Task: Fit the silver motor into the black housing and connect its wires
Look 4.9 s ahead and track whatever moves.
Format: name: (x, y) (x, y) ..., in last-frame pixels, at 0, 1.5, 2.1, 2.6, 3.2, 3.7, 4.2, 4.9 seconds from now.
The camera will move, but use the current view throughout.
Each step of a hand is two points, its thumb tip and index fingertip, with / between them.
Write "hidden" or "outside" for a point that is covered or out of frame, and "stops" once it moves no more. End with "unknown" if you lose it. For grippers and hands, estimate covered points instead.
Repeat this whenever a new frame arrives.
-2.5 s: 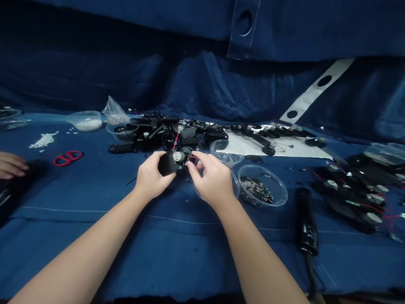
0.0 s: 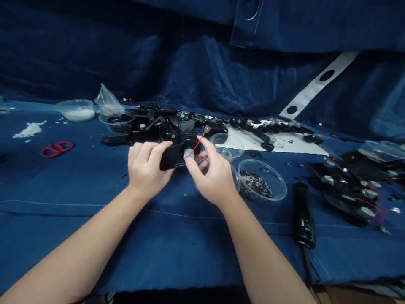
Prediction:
black housing with silver motor and red wires: (179, 154) (178, 152) (164, 157) (167, 160) (171, 165) (172, 169) stops
left hand: (173, 157)/(170, 143) (173, 158)/(172, 145) (159, 147)/(160, 148) (162, 148)/(163, 150) (167, 150)/(167, 151) (168, 156)/(173, 153) (168, 156)/(172, 154) (165, 155)/(169, 151)
right hand: (189, 160)/(196, 138) (192, 163)/(192, 136) (185, 172)/(186, 159) (200, 181)/(200, 174) (198, 178)/(202, 181) (197, 181)/(198, 173) (197, 176)/(197, 174) (197, 157)/(201, 157)

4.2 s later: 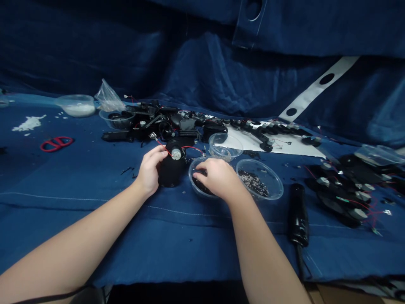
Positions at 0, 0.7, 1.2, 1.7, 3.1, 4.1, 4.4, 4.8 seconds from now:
right hand: (196, 173)/(195, 172) (197, 155)/(200, 155) (200, 156)/(199, 148) (197, 156)/(197, 151) (200, 152)/(199, 147) (198, 152)/(199, 148) (196, 155)/(197, 150) (194, 156)/(194, 149)

